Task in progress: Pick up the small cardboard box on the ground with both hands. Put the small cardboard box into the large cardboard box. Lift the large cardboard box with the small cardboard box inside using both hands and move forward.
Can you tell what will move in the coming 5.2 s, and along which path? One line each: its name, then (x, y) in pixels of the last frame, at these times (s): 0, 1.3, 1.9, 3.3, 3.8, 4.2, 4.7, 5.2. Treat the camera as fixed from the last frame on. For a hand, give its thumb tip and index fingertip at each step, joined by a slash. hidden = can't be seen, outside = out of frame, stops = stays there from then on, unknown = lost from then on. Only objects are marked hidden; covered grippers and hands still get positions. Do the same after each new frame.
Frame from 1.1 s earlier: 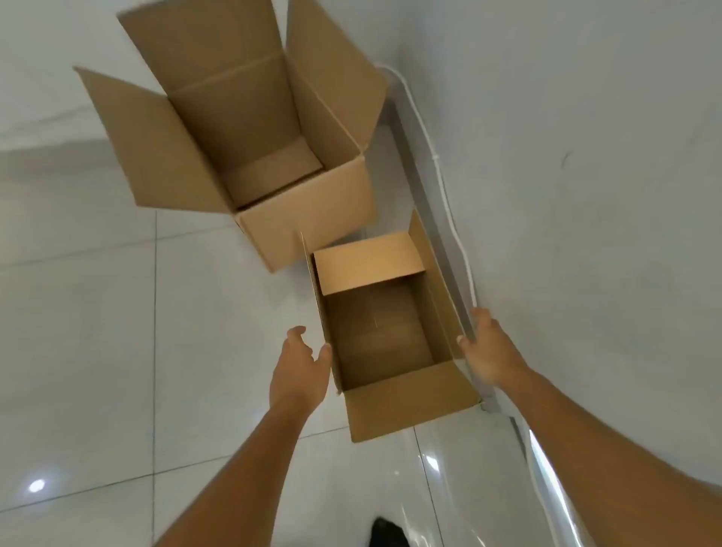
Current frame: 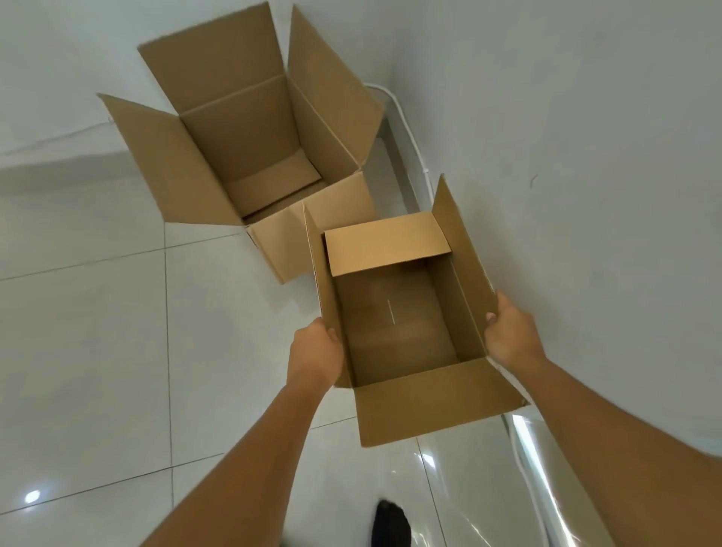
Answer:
small cardboard box: (404, 316) (245, 79) (266, 155) (264, 168) (229, 179) (145, 205) (2, 232) outside
large cardboard box: (265, 152) (265, 152) (265, 152) (275, 158) (246, 164) (169, 186) (35, 209) outside
left hand: (326, 324)/(328, 332) (150, 89)/(155, 101) (207, 162)/(213, 175) (258, 220)/(263, 219) (206, 231)/(213, 235) (120, 260)/(130, 264) outside outside
right hand: (494, 316)/(492, 295) (326, 47)/(327, 33) (325, 130)/(324, 123) (329, 190)/(325, 188) (285, 206)/(285, 209) (204, 231)/(206, 233) (70, 251)/(73, 255) outside

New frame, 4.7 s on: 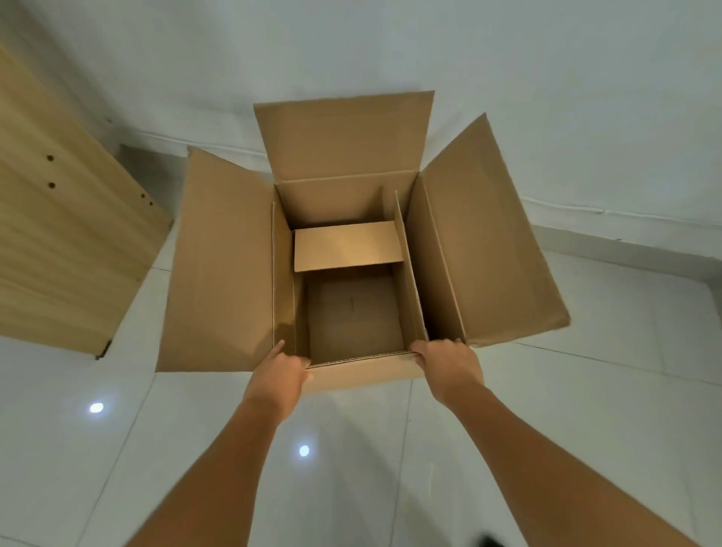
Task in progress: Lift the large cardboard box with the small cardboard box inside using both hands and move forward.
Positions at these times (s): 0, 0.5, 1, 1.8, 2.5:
small cardboard box: (350, 291) (265, 245) (222, 226) (150, 215) (155, 197)
large cardboard box: (363, 259) (181, 176) (94, 143) outside outside
left hand: (300, 361)/(306, 354) (214, 302)/(219, 301) (166, 283)/(169, 286) (78, 262)/(90, 263) (83, 239)/(87, 242)
right hand: (425, 353)/(416, 353) (321, 308)/(318, 302) (261, 291)/(264, 290) (173, 299)/(175, 281) (172, 275)/(174, 258)

